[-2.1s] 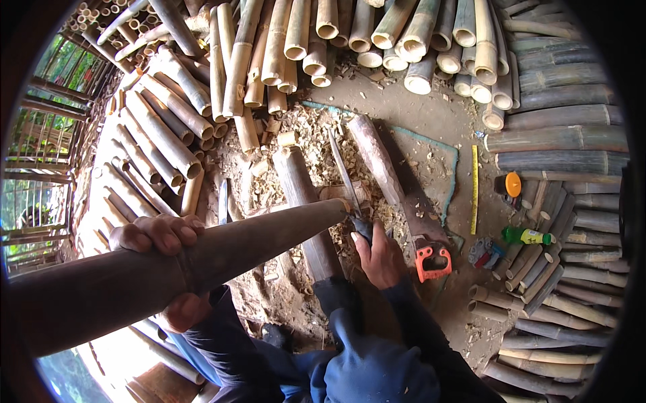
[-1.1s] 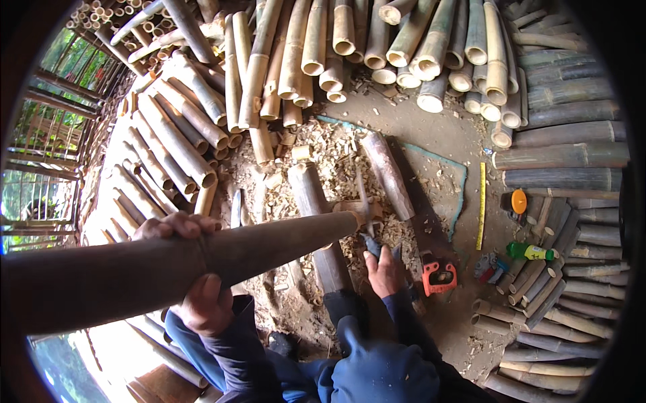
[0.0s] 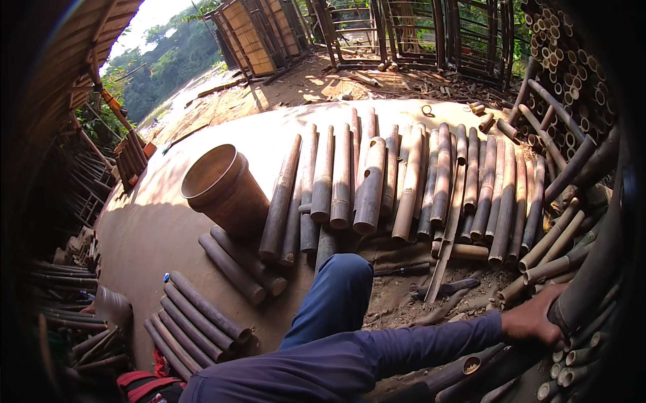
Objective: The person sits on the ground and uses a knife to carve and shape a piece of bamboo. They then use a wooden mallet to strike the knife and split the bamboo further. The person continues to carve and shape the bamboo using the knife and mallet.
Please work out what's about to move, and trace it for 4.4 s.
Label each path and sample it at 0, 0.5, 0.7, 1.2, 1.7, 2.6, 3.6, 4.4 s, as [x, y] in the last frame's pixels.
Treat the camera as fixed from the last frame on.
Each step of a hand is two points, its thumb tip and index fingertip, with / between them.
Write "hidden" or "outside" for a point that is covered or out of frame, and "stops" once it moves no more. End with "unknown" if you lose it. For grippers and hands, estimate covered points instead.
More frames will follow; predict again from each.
long dark bamboo pole: [570, 310] hidden hidden [554, 392] outside [522, 302] [528, 326] [538, 329]
left hand: [552, 345]/[575, 291] [547, 397]/[588, 343] outside/[577, 365] unknown
right hand: [447, 357]/[462, 351] [442, 359]/[460, 344] [451, 371]/[470, 354] unknown

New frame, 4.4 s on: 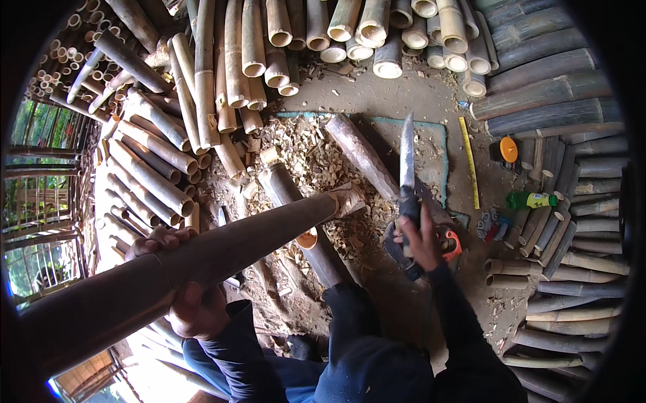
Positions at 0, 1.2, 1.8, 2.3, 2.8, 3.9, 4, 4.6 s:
long dark bamboo pole: [182, 270] [171, 273] [171, 266] [167, 264] [175, 280] [169, 268] [170, 265] [172, 281]
long straight knife with dark handle: [408, 181] [348, 187] [348, 194] [344, 191] [344, 195] [401, 177] [410, 180] [363, 194]
left hand: [198, 284]/[153, 237] [194, 287]/[154, 239] [200, 291]/[157, 237] [189, 289]/[153, 238] [191, 286]/[153, 242] [187, 267]/[158, 238] [194, 268]/[160, 234] [222, 268]/[185, 238]
right hand: [405, 217]/[411, 206] [349, 231]/[363, 221] [357, 228]/[370, 220] [353, 229]/[365, 223] [353, 237]/[367, 224] [395, 206]/[410, 196] [404, 201]/[419, 190] [374, 235]/[383, 225]

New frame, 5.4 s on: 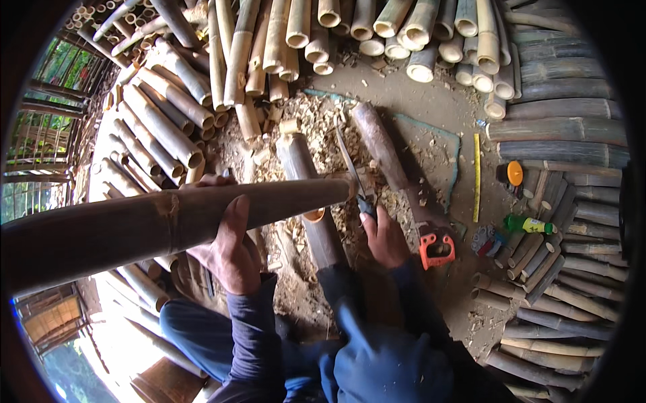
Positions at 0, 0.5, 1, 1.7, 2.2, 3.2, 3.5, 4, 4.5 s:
long dark bamboo pole: [174, 220] [165, 239] [169, 242] [165, 217] [166, 220] [171, 190] [178, 187] [172, 174] [160, 222]
long straight knife with dark handle: [355, 181] [357, 177] [365, 180] [352, 181] [356, 180] [400, 175] [353, 180] [354, 188] [438, 202]
left hand: [240, 215]/[196, 191] [227, 221]/[185, 205] [227, 215]/[183, 208] [226, 217]/[173, 200] [226, 211]/[174, 201] [263, 192]/[231, 167] [277, 195]/[243, 167] [259, 182]/[194, 164] [165, 208]/[147, 204]
right hand: [364, 217]/[373, 213] [358, 222]/[370, 214] [359, 224]/[373, 216] [356, 222]/[369, 217] [359, 219]/[374, 209] [394, 212]/[404, 205] [356, 213]/[369, 211] [354, 224]/[368, 219] [437, 228]/[453, 220]

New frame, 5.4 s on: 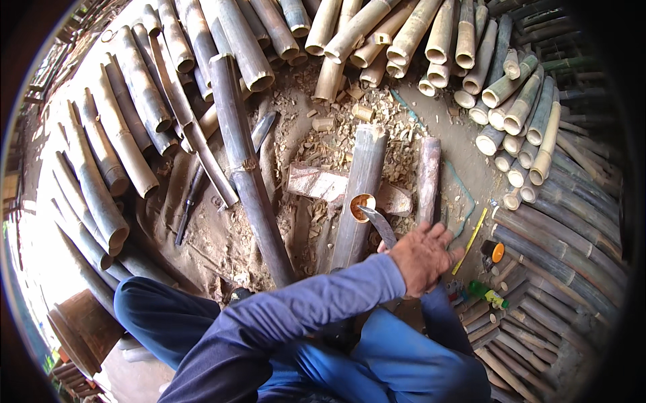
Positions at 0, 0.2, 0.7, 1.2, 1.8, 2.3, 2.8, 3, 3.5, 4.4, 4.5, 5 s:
curved carving knife with thick handle: [388, 235] [386, 220] [386, 201] [387, 231] [366, 250] [344, 241] [360, 259] [382, 261] [333, 232] [324, 211] [323, 235] [328, 244]
left hand: [426, 279]/[458, 249] [403, 260]/[434, 239] [415, 213]/[434, 159] [421, 249]/[434, 190] [385, 270]/[417, 220] [309, 264]/[308, 245] [350, 298]/[333, 272] [392, 290]/[363, 277] [314, 257]/[297, 248] [287, 228]/[287, 214] [296, 254]/[291, 243] [314, 267]/[303, 255]
right hand: [400, 251]/[405, 233] [398, 241]/[403, 221] [408, 201]/[409, 183] [413, 245]/[405, 222] [365, 252]/[355, 239] [350, 229]/[332, 235] [370, 230]/[357, 239] [379, 224]/[372, 246] [346, 211]/[335, 218] [345, 210]/[331, 218] [347, 219]/[333, 229] [345, 221]/[332, 232]

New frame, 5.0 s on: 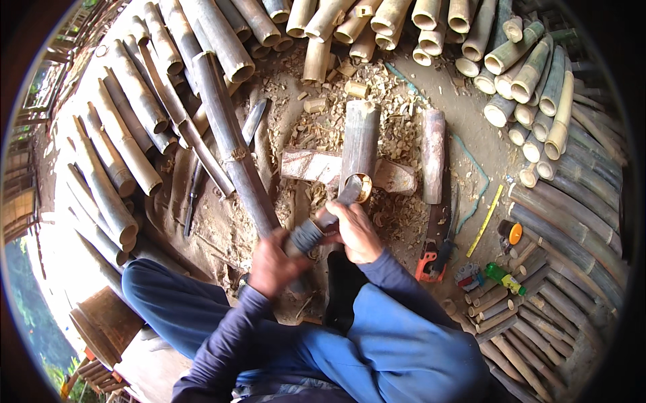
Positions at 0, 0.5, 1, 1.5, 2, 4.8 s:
long dark bamboo pole: [237, 155] [237, 155] [237, 155] [237, 155] [237, 155] [573, 357]
curved carving knife with thick handle: [317, 228] [349, 243] [395, 173] [386, 212] [363, 231] [399, 244]
left hand: [305, 253]/[294, 241] [328, 299]/[317, 277] [404, 186]/[417, 133] [419, 224]/[427, 165] [349, 257]/[400, 238] [514, 377]/[593, 309]
right hand: [333, 203]/[322, 215] [355, 228]/[339, 229] [390, 172]/[393, 162] [404, 226]/[393, 213] [353, 238]/[353, 220] unknown

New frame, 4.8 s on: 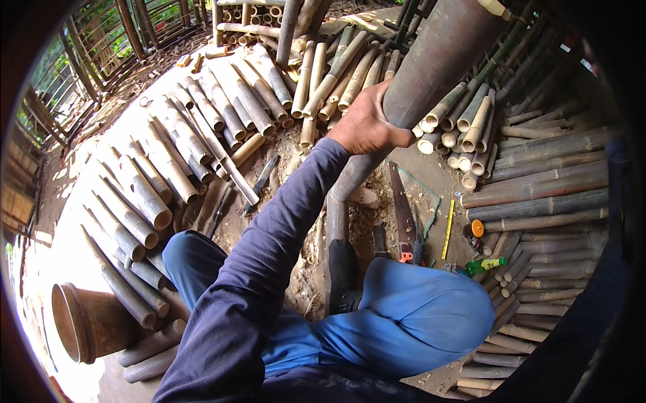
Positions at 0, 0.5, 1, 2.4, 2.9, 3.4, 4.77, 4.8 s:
long dark bamboo pole: [406, 103] [399, 106] [407, 108] [418, 153] [417, 166] [418, 143] [192, 175] [191, 172]
left hand: [416, 141]/[413, 101] [416, 143]/[413, 103] [412, 145]/[411, 106] [381, 188]/[374, 156] [382, 189]/[378, 166] [380, 182]/[376, 159] [201, 176]/[183, 168] [209, 175]/[192, 165]

